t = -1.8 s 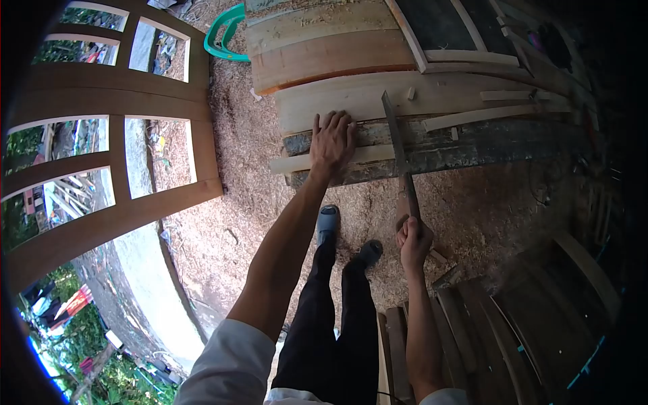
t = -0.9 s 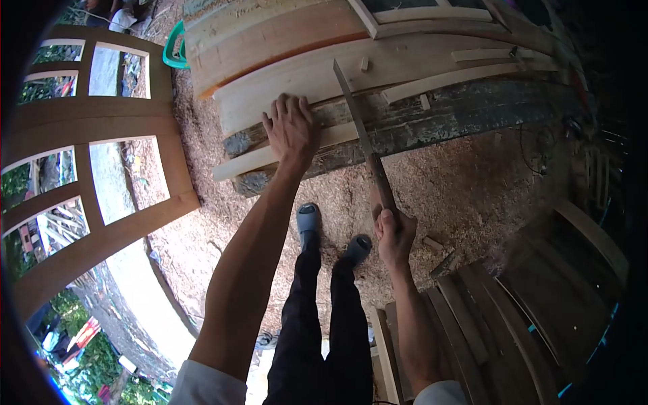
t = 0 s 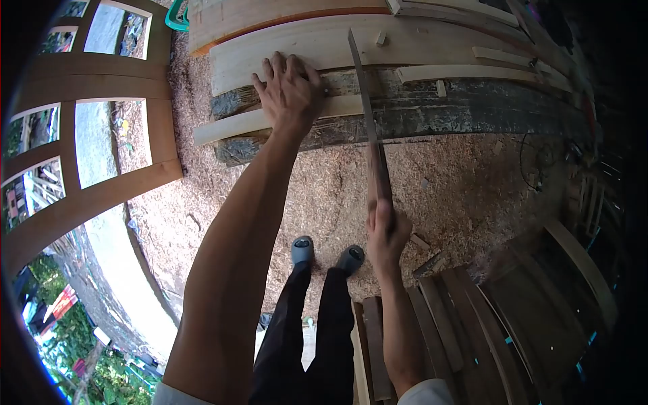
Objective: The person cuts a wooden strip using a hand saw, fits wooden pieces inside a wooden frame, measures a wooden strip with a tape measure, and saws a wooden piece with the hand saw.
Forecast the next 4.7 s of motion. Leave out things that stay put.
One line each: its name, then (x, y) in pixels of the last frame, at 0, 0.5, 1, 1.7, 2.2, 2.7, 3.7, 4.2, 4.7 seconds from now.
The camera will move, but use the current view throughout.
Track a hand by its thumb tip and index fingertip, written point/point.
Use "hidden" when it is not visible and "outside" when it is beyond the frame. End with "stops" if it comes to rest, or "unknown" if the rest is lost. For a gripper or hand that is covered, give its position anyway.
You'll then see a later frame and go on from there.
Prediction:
hand saw with wooden handle: (376, 145) (384, 187) (383, 198) (374, 126) (376, 147) (375, 153) (379, 205) (379, 181) (377, 138)
right hand: (382, 202)/(375, 230) (389, 245)/(381, 260) (388, 258)/(381, 275) (378, 181)/(376, 209) (384, 206)/(378, 232) (377, 218)/(370, 236) (380, 257)/(375, 270) (381, 232)/(372, 249) (375, 195)/(368, 220)

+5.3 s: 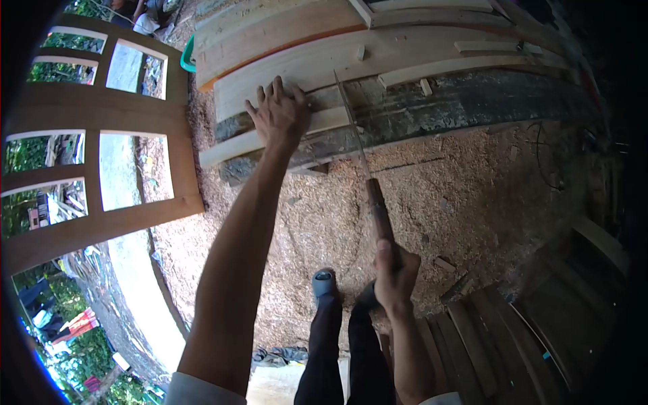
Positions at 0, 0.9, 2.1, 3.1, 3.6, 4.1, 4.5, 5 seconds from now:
hand saw with wooden handle: (371, 179) (363, 165) (359, 155) (366, 204) (368, 201) (370, 189) (369, 187) (348, 118)
right hand: (380, 242)/(377, 266) (372, 228)/(370, 253) (365, 220)/(366, 245) (367, 273)/(364, 290) (377, 263)/(369, 282) (381, 253)/(369, 270) (377, 247)/(372, 271) (353, 164)/(356, 199)

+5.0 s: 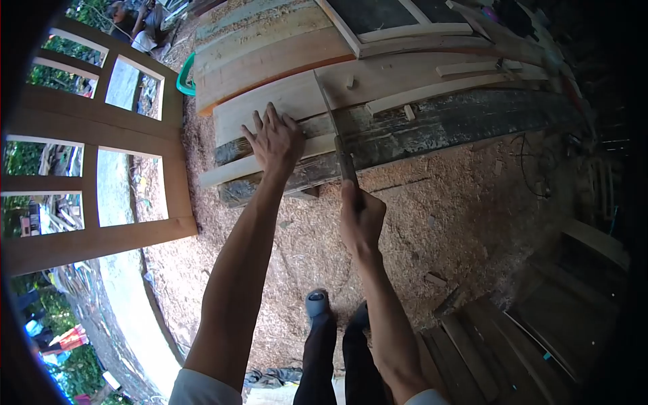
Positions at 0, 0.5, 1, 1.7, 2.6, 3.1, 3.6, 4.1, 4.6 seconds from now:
hand saw with wooden handle: (339, 144) (341, 148) (357, 198) (362, 205) (360, 206) (353, 184) (346, 176) (347, 181) (349, 172)
right hand: (345, 185)/(347, 217) (348, 194)/(345, 216) (365, 256)/(366, 278) (373, 261)/(368, 281) (368, 259)/(366, 278) (362, 232)/(360, 256) (352, 227)/(348, 251) (355, 232)/(350, 254) (352, 222)/(354, 242)

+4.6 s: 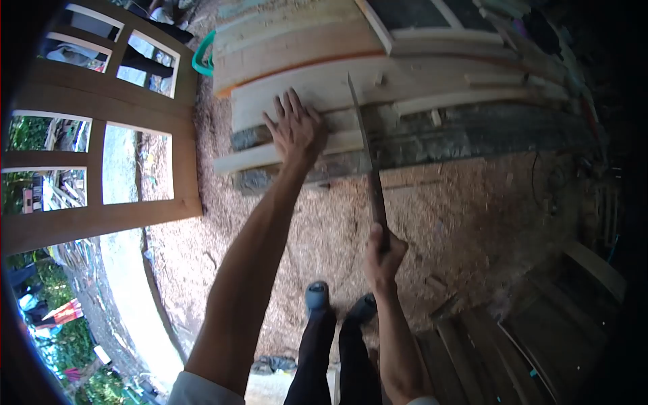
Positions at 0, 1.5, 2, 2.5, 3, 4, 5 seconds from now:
hand saw with wooden handle: (373, 172) (376, 197) (372, 193) (392, 142) (383, 216) (382, 210) (377, 202)
right hand: (372, 224)/(370, 244) (377, 251)/(375, 268) (368, 250)/(363, 271) (409, 195)/(399, 227) (386, 275)/(381, 293) (383, 267)/(377, 285) (374, 255)/(371, 272)

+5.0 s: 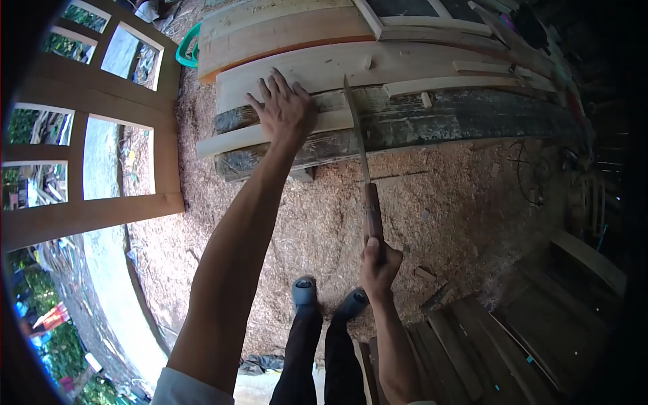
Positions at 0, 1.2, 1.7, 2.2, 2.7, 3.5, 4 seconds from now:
hand saw with wooden handle: (369, 183) (371, 177) (377, 162) (363, 153) (367, 154) (380, 145) (410, 161)
left hand: (297, 86)/(271, 70) (296, 82)/(276, 74) (298, 78)/(267, 68) (298, 84)/(270, 70) (301, 94)/(291, 78) (315, 128)/(311, 113) (322, 126)/(319, 104)
right hand: (368, 239)/(365, 257) (376, 238)/(374, 264) (389, 218)/(381, 248) (365, 206)/(361, 226) (375, 204)/(368, 227) (389, 203)/(384, 230) (424, 222)/(414, 252)

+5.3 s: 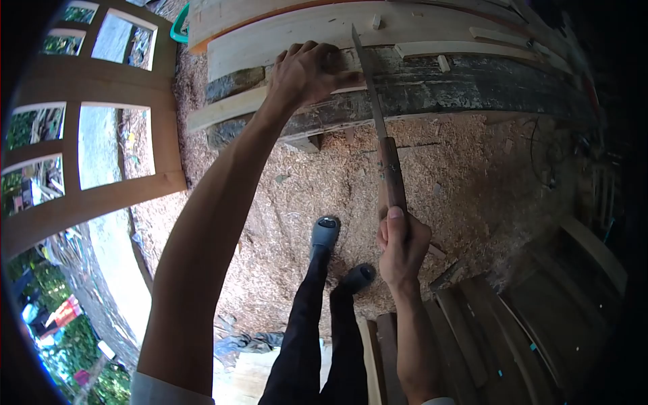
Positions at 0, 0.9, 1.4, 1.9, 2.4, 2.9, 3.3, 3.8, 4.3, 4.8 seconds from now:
hand saw with wooden handle: (387, 140) (387, 130) (380, 113) (388, 163) (381, 130) (373, 102) (373, 99) (391, 166) (387, 163) (377, 110)
left hand: (360, 80)/(331, 47) (360, 83)/(329, 48) (359, 81)/(332, 50) (357, 79)/(330, 48) (355, 79)/(333, 49) (342, 53)/(313, 38) (327, 54)/(298, 35) (327, 54)/(295, 35) (329, 56)/(295, 31) (328, 51)/(293, 27)
right hand: (391, 207)/(388, 237) (400, 191)/(395, 228) (395, 171)/(393, 212) (396, 232)/(394, 263) (399, 190)/(395, 231) (387, 156)/(388, 198) (388, 152)/(391, 195) (395, 229)/(393, 261) (393, 227)/(387, 257) (385, 166)/(377, 201)

